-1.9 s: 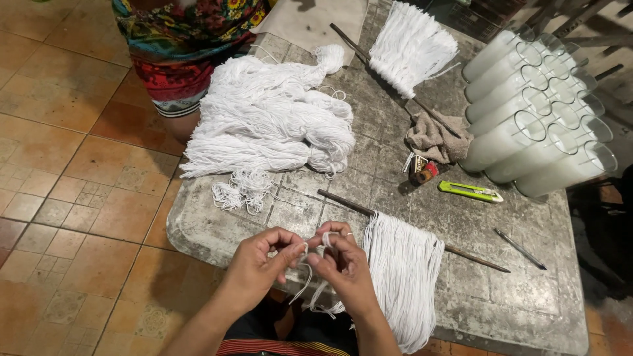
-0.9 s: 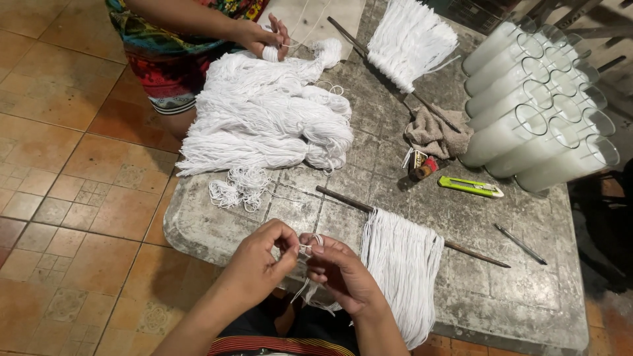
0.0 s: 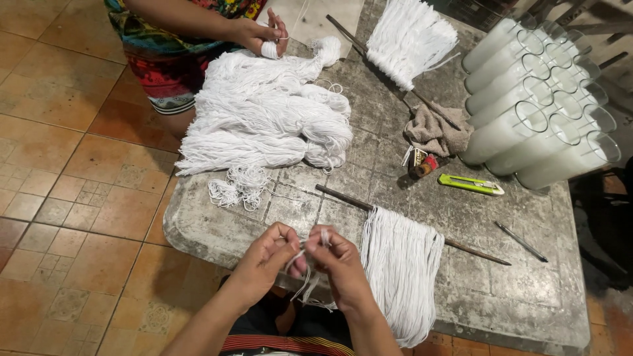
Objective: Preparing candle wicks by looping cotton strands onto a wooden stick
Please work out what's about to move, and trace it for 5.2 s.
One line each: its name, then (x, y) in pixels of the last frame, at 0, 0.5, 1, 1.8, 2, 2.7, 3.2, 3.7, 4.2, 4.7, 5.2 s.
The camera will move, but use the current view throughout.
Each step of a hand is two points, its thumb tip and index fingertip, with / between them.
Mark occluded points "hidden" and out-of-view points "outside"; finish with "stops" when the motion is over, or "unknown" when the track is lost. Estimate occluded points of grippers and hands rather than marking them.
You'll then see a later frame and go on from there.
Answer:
small bunch of white cotton strands: (309, 257) (321, 241) (327, 239) (368, 235) (370, 236) (369, 250) (313, 239) (291, 243) (300, 247) (301, 247) (311, 247)
left hand: (298, 244)/(297, 251) (286, 247)/(293, 234) (277, 247)/(284, 233) (240, 236)/(247, 223) (232, 234)/(240, 222) (220, 233)/(221, 226) (247, 237)/(247, 237) (264, 241)/(262, 248) (266, 235)/(271, 237) (294, 256)/(295, 242) (268, 242)/(279, 241)
right hand: (306, 244)/(308, 242) (333, 233)/(330, 232) (339, 232)/(339, 233) (383, 223)/(377, 221) (386, 222)/(385, 222) (398, 225)/(400, 244) (294, 241)/(292, 233) (276, 250)/(271, 251) (287, 248)/(280, 248) (304, 243)/(294, 242) (316, 238)/(301, 233)

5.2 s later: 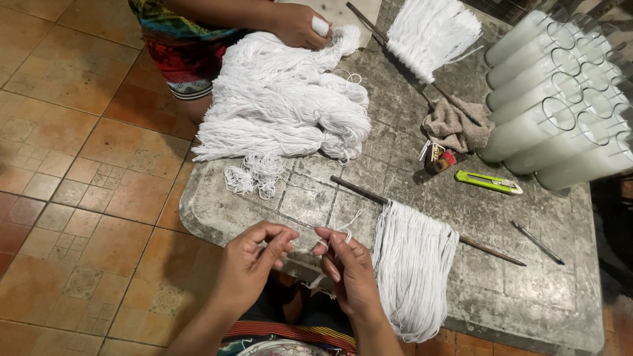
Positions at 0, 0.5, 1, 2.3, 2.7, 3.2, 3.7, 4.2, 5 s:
small bunch of white cotton strands: (327, 244) (321, 244) (385, 249) (365, 239) (338, 247) (335, 247) (340, 249) (346, 249) (351, 248)
left hand: (285, 238)/(296, 238) (308, 246)/(308, 247) (221, 208)/(226, 210) (316, 235)/(312, 230) (323, 253)/(321, 243) (325, 243)/(325, 245) (320, 248)/(326, 239) (314, 251)/(316, 243) (316, 260)/(326, 253)
right hand: (333, 236)/(317, 229) (329, 242)/(315, 237) (418, 220)/(413, 213) (355, 229)/(352, 223) (333, 237)/(333, 239) (343, 248)/(337, 248) (355, 232)/(356, 239) (371, 224)/(355, 214) (371, 225)/(364, 219)

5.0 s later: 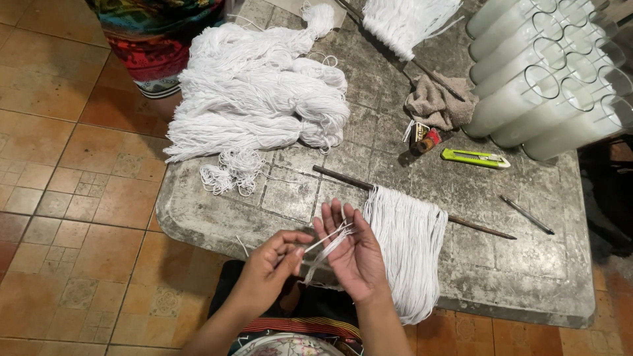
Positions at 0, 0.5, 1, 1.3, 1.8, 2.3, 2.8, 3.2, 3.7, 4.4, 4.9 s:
small bunch of white cotton strands: (334, 239) (374, 230) (369, 234) (365, 234) (312, 246) (304, 243) (299, 250) (300, 244) (322, 243) (325, 243) (313, 245)
left hand: (299, 254)/(310, 246) (255, 234)/(263, 221) (239, 224)/(245, 213) (253, 237)/(256, 231) (286, 249)/(286, 248) (295, 251)/(297, 242) (275, 235)/(274, 230) (260, 224)/(263, 221) (210, 214)/(212, 211) (213, 214)/(214, 213) (255, 224)/(257, 216)
right hand: (353, 214)/(346, 208) (404, 205)/(393, 190) (391, 212)/(378, 201) (384, 211)/(374, 202) (296, 254)/(292, 250) (302, 249)/(302, 247) (309, 244)/(302, 248) (309, 237)/(311, 239) (339, 216)/(336, 215) (346, 212)/(342, 209) (303, 224)/(308, 228)

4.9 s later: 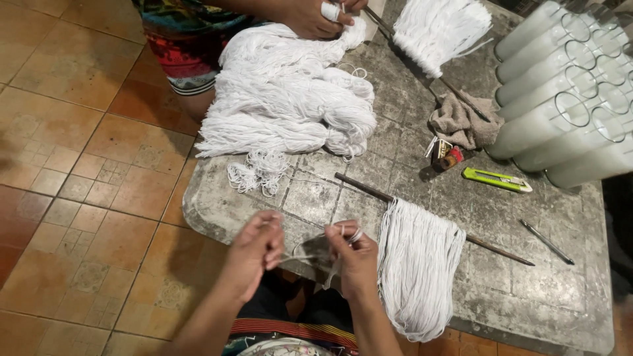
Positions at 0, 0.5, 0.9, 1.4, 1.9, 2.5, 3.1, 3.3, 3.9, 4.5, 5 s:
small bunch of white cotton strands: (336, 252) (317, 240) (317, 240) (341, 236) (350, 226) (332, 241) (329, 256) (330, 256) (341, 240) (384, 226) (325, 194)
left hand: (281, 226)/(284, 219) (310, 235)/(309, 231) (301, 227)/(302, 228) (235, 203)/(230, 202) (206, 202)/(205, 205) (324, 247)/(317, 225) (317, 245)/(315, 244) (317, 250)/(316, 254) (314, 261)/(319, 255) (273, 230)/(274, 239) (281, 192)/(286, 180)
right hand: (328, 231)/(331, 235) (308, 239)/(308, 242) (306, 238)/(304, 239) (364, 209)/(354, 205) (377, 206)/(363, 194) (344, 219)/(344, 228) (346, 233)/(308, 219) (348, 231)/(309, 220) (372, 214)/(336, 200) (427, 200)/(415, 196) (298, 199)/(305, 198)

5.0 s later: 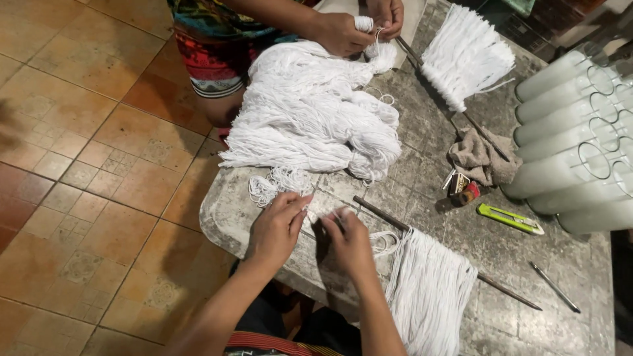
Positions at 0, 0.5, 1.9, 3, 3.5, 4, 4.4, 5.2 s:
small bunch of white cotton strands: (346, 220) (397, 256) (350, 254) (384, 264) (398, 268) (411, 272) (455, 280) (428, 266)
small tangled clump of white string: (279, 186) (281, 186) (285, 196) (294, 196) (282, 179) (284, 187) stops
left hand: (303, 214)/(310, 203) (305, 212)/(311, 204) (328, 248)/(327, 252) (318, 225)/(323, 221) (304, 211)/(312, 209) (336, 239)/(352, 223) (336, 253)/(344, 234) (396, 276)/(399, 289)
right hand: (319, 222)/(325, 221) (383, 261)/(388, 257) (334, 259)/(335, 264) (356, 265)/(360, 259) (409, 310)/(405, 308) (405, 277)/(401, 272) (455, 261)/(451, 269) (429, 257)/(423, 257)

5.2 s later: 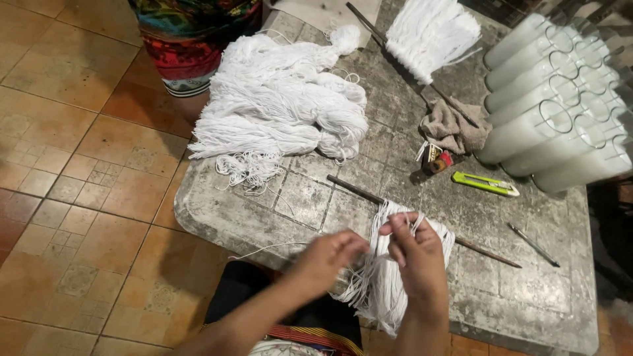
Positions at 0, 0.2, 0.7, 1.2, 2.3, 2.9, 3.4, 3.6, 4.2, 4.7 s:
small bunch of white cotton strands: (396, 229) (403, 236) (416, 238) (417, 240) (410, 226) (400, 227) (319, 221) (316, 222) (333, 223) (334, 236)
left hand: (363, 241)/(369, 254) (320, 227)/(328, 239) (310, 226)/(313, 217) (300, 271)/(295, 258) (306, 239)/(319, 239) (283, 241)/(282, 237) (288, 233)/(282, 232) (272, 233)/(267, 231) (275, 232)/(270, 230) (311, 224)/(315, 217)
right hand: (396, 221)/(390, 222) (406, 215)/(406, 220) (435, 210)/(435, 210) (435, 213)/(436, 216) (422, 199)/(422, 197) (389, 212)/(398, 210) (308, 226)/(314, 222) (308, 226)/(313, 222) (332, 212)/(332, 227) (310, 247)/(310, 244)

